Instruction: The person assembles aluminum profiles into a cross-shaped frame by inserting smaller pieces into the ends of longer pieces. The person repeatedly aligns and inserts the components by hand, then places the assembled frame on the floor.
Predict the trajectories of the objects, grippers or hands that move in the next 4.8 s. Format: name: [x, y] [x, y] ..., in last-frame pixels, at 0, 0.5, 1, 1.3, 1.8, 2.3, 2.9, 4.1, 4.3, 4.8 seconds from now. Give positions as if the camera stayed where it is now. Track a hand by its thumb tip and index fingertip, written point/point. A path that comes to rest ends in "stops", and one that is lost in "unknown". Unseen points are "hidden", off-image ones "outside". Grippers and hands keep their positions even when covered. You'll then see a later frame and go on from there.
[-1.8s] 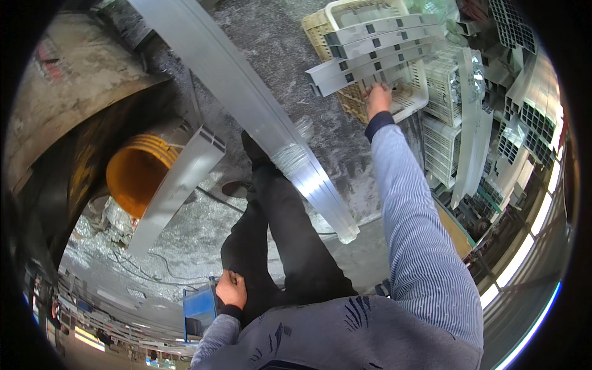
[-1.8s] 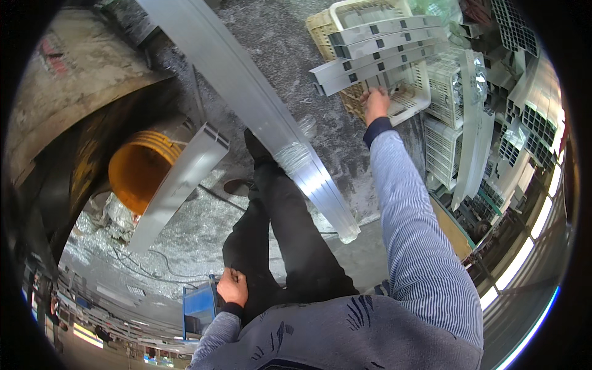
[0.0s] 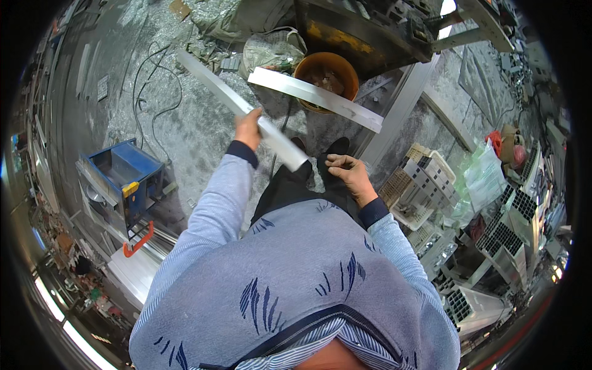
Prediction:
silver rectangular aluminum tube: [240, 107] [308, 126] [327, 112] [330, 104] [331, 102] [328, 98] [331, 105] [347, 90] [350, 76] [348, 56]
left hand: [262, 116]/[258, 112] [255, 184]/[251, 164] [287, 194]/[279, 181] [294, 192]/[286, 181] [294, 196]/[283, 185] [290, 196]/[279, 193] [290, 204]/[278, 194] [315, 160]/[306, 148] [330, 126]/[320, 117] [348, 82]/[333, 75]
right hand: [332, 168]/[333, 163] [319, 106]/[332, 98] [353, 57]/[356, 50] [355, 47]/[357, 38] [354, 49]/[355, 36] [353, 47]/[354, 38] [357, 43]/[359, 36] [376, 68]/[383, 54] [416, 68]/[425, 61] [448, 44]/[451, 46]

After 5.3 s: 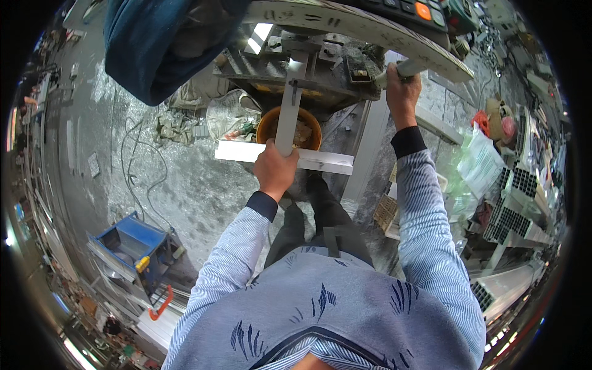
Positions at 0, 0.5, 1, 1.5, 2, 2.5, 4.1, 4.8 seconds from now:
silver rectangular aluminum tube: [290, 104] [285, 106] [287, 100] [290, 102] [294, 102] [302, 113] [314, 114] [297, 133]
left hand: [295, 151]/[278, 144] [291, 154]/[277, 140] [295, 151]/[289, 148] [296, 151]/[292, 145] [301, 149]/[295, 143] [312, 141]/[307, 145] [319, 144]/[313, 146] [293, 219]/[286, 208]
right hand: [389, 65]/[395, 65] [364, 96]/[376, 85] [357, 91]/[361, 71] [358, 93]/[361, 72] [290, 99]/[297, 91] [309, 101]/[299, 91] [309, 95]/[305, 89] [277, 173]/[280, 167]

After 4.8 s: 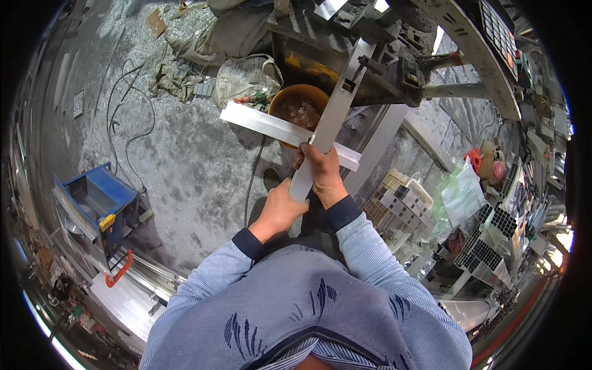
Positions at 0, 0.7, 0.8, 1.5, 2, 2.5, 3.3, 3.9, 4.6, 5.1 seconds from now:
silver rectangular aluminum tube: [334, 113] [338, 102] [338, 103] [340, 102] [342, 102] [341, 107] [341, 106] [339, 112] [327, 132] [332, 126]
left hand: [303, 201]/[296, 188] [318, 174]/[309, 161] [318, 174]/[308, 160] [318, 175]/[308, 164] [322, 173]/[311, 162] [324, 174]/[315, 158] [327, 170]/[318, 156] [317, 181]/[310, 170] [301, 215]/[295, 202] [304, 212]/[297, 199]
right hand: [304, 148]/[305, 142] [331, 114]/[331, 108] [355, 108]/[358, 100] [405, 103]/[414, 79] [373, 96]/[384, 78] [343, 72]/[337, 78] [340, 72]/[341, 77] [333, 85]/[331, 92] [320, 118]/[317, 123] [383, 101]/[390, 93]

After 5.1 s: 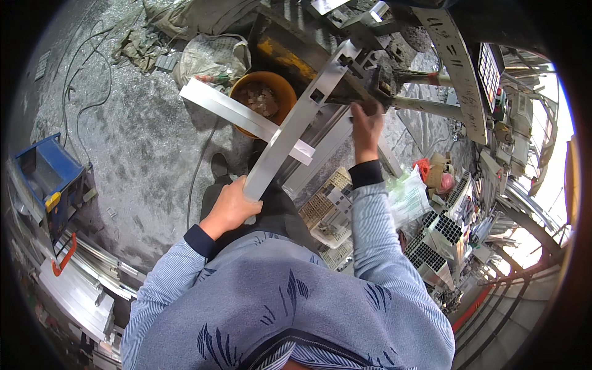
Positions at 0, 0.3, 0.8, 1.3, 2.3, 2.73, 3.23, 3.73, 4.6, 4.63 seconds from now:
silver rectangular aluminum tube: [298, 118] [300, 116] [301, 117] [298, 119] [298, 122] [298, 123] [238, 146] [336, 37] [308, 38] [289, 51]
left hand: [260, 203]/[252, 189] [258, 204]/[250, 190] [260, 203]/[253, 187] [260, 200]/[252, 186] [261, 200]/[252, 188] [262, 202]/[253, 190] [185, 253]/[179, 239] [238, 171]/[234, 162] [214, 169]/[221, 173] [199, 187]/[206, 188]
right hand: [353, 103]/[360, 96] [375, 102]/[389, 89] [357, 99]/[370, 87] [325, 63]/[318, 66] [326, 64]/[321, 66] [328, 64]/[322, 68] [220, 180]/[221, 147] [357, 12]/[403, 9] [332, 114]/[367, 74] [325, 111]/[345, 66]

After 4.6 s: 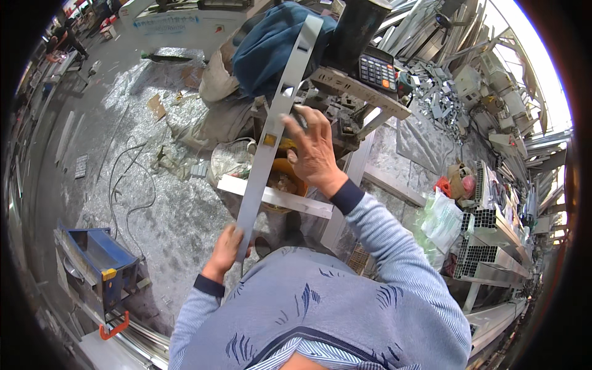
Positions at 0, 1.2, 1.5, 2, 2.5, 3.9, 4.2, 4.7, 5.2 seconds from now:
silver rectangular aluminum tube: [272, 132] [288, 203] [285, 194] [290, 189] [290, 189] [298, 161] [299, 159] [294, 162] [289, 159]
left hand: [242, 224]/[248, 229] [241, 277]/[233, 269] [259, 277]/[250, 267] [269, 274]/[258, 267] [270, 281]/[258, 274] [293, 205]/[279, 202] [295, 205]/[280, 200] [292, 205]/[276, 200] [285, 207]/[280, 203]
right hand: [296, 152]/[284, 124] [294, 188]/[293, 183] [290, 173]/[289, 169] [300, 154]/[305, 141] [299, 151]/[302, 142] [349, 144]/[353, 131] [349, 146]/[351, 132] [303, 148]/[311, 140] [286, 138]/[287, 137]

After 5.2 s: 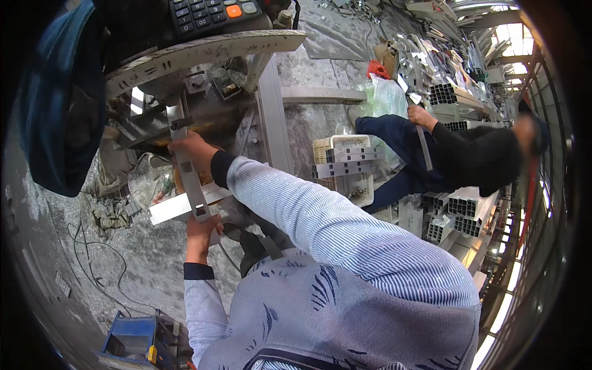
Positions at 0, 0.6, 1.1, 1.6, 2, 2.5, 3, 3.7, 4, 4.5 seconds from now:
silver rectangular aluminum tube: [187, 165] [187, 163] [191, 160] [195, 156] [201, 171] [207, 183] [204, 176] [209, 171] [209, 170] [206, 175]
left hand: [217, 216]/[211, 214] [218, 216]/[213, 212] [219, 213]/[215, 208] [225, 207]/[220, 203] [238, 240]/[231, 234] [245, 261]/[238, 256] [241, 249]/[235, 244] stops
right hand: [169, 146]/[171, 141] [170, 146]/[172, 141] [178, 150]/[175, 139] [178, 135]/[182, 138] [188, 171]/[190, 170] [195, 198]/[197, 194] [189, 182]/[193, 179] [245, 103]/[243, 81] [249, 102]/[242, 82] [184, 130]/[187, 130]

